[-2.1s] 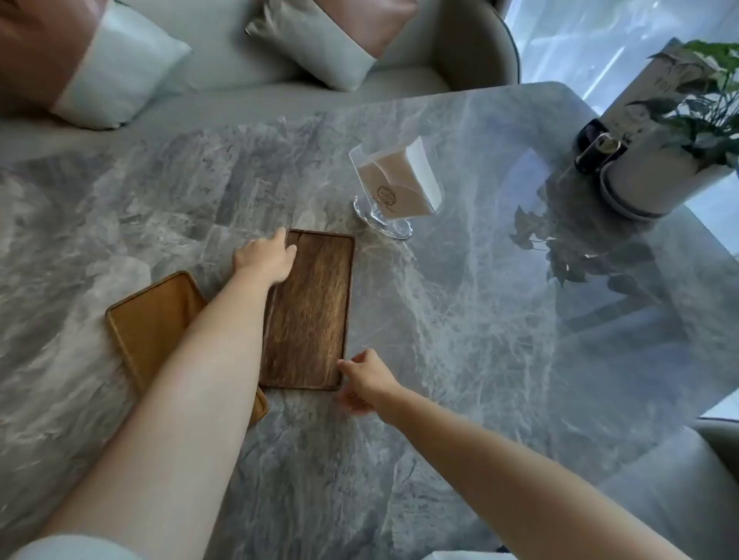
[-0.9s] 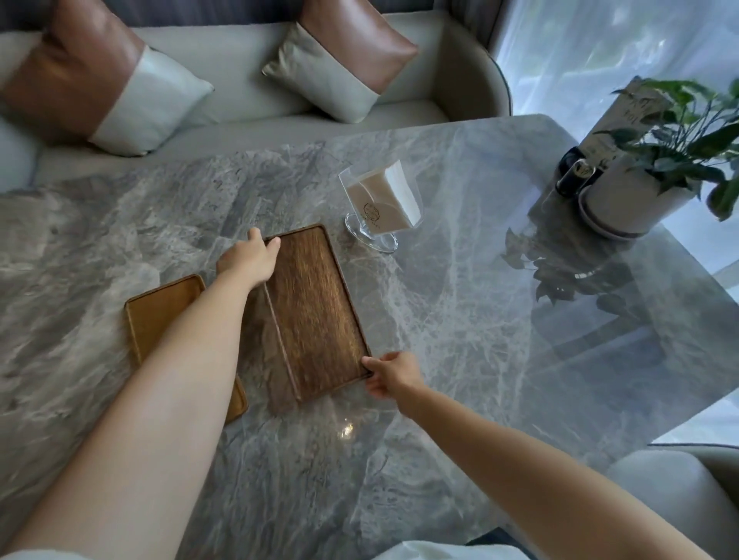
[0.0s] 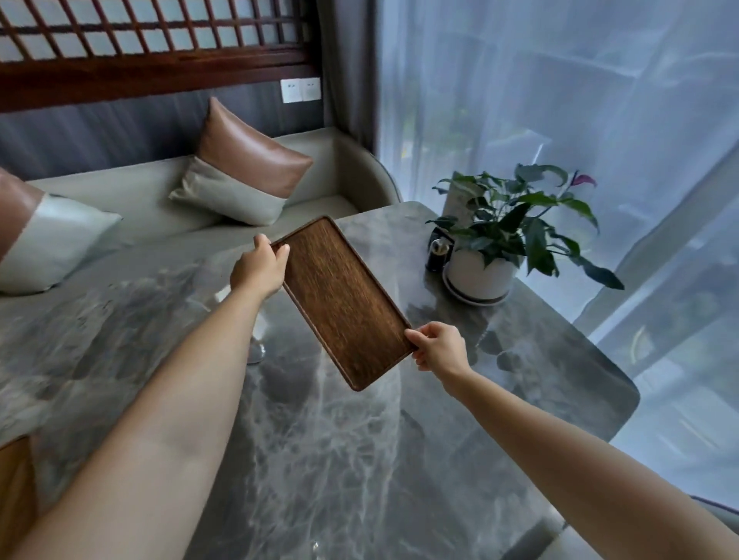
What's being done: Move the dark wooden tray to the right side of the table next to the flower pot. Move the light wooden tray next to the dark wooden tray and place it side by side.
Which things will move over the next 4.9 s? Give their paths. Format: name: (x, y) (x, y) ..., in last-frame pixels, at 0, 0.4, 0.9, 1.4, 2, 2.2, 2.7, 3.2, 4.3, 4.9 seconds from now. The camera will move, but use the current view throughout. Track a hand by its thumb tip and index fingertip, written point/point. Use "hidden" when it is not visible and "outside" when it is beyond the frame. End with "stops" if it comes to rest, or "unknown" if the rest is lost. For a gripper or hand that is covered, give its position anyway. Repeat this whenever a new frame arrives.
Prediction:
dark wooden tray: (341, 300) (422, 308) (434, 317) (433, 314) (430, 304) stops
light wooden tray: (14, 496) (14, 496) (14, 496) (14, 496) (14, 496) (14, 496) (14, 496) (14, 496) outside (10, 551)
left hand: (282, 243)/(264, 250) (372, 268)/(352, 269) (393, 285)/(374, 286) (392, 282)/(375, 283) (398, 285)/(380, 268) (379, 280)/(364, 257) (199, 292)/(174, 255) outside outside outside
right hand: (405, 330)/(412, 343) (477, 328)/(484, 338) (481, 334)/(488, 343) (479, 327)/(487, 340) (477, 307)/(486, 308) (448, 292)/(465, 277) (260, 289)/(282, 242) (16, 426)/(53, 356) outside outside

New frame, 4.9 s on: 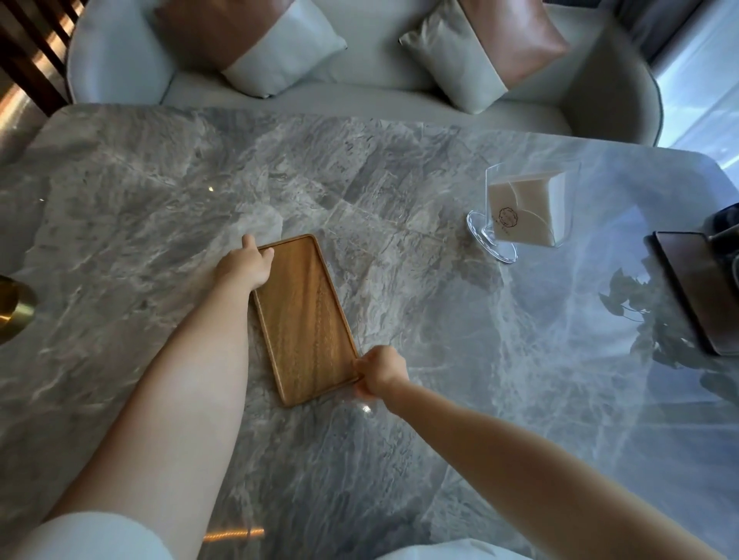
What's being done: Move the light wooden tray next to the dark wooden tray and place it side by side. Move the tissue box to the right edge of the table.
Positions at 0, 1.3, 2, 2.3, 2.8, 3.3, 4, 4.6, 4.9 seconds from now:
light wooden tray: (305, 319) (688, 236) (656, 286) (647, 289) (647, 289) (650, 291) stops
left hand: (266, 247)/(244, 244) (643, 135)/(600, 136) (616, 220)/(584, 214) (613, 224)/(581, 218) (618, 235)/(584, 216) (627, 259)/(595, 218) (647, 163)/(649, 109) (497, 199)/(497, 129) (510, 214)/(525, 150)
right hand: (364, 365)/(362, 373) (733, 290)/outside (709, 325)/(713, 342) (706, 327)/(698, 346) (707, 333)/(707, 344) (712, 337)/(708, 332) (701, 219)/outside (540, 220)/(589, 175) (531, 235)/(579, 185)

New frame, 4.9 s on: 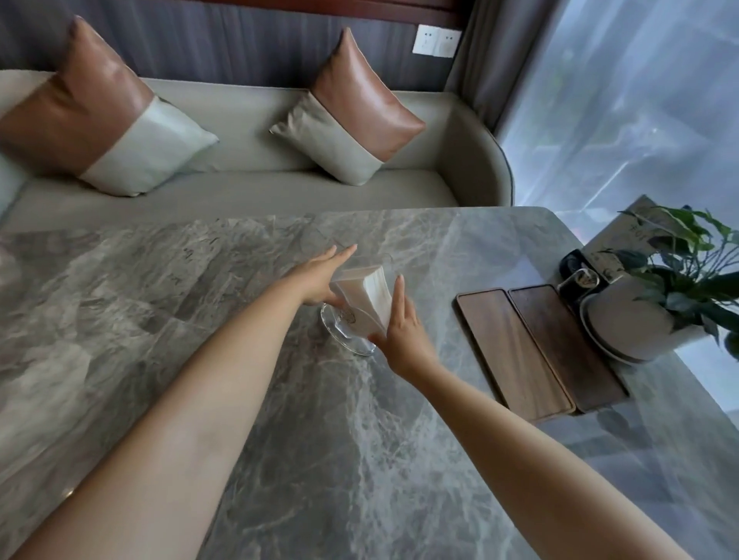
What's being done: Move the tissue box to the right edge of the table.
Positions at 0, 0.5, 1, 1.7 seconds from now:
clear tissue holder with white napkins: (359, 307) (394, 325) (583, 352) outside
left hand: (348, 309)/(353, 241) (374, 328)/(375, 275) (555, 348)/(559, 291) outside
right hand: (366, 332)/(401, 274) (410, 352)/(430, 288) (595, 387)/(641, 318) outside

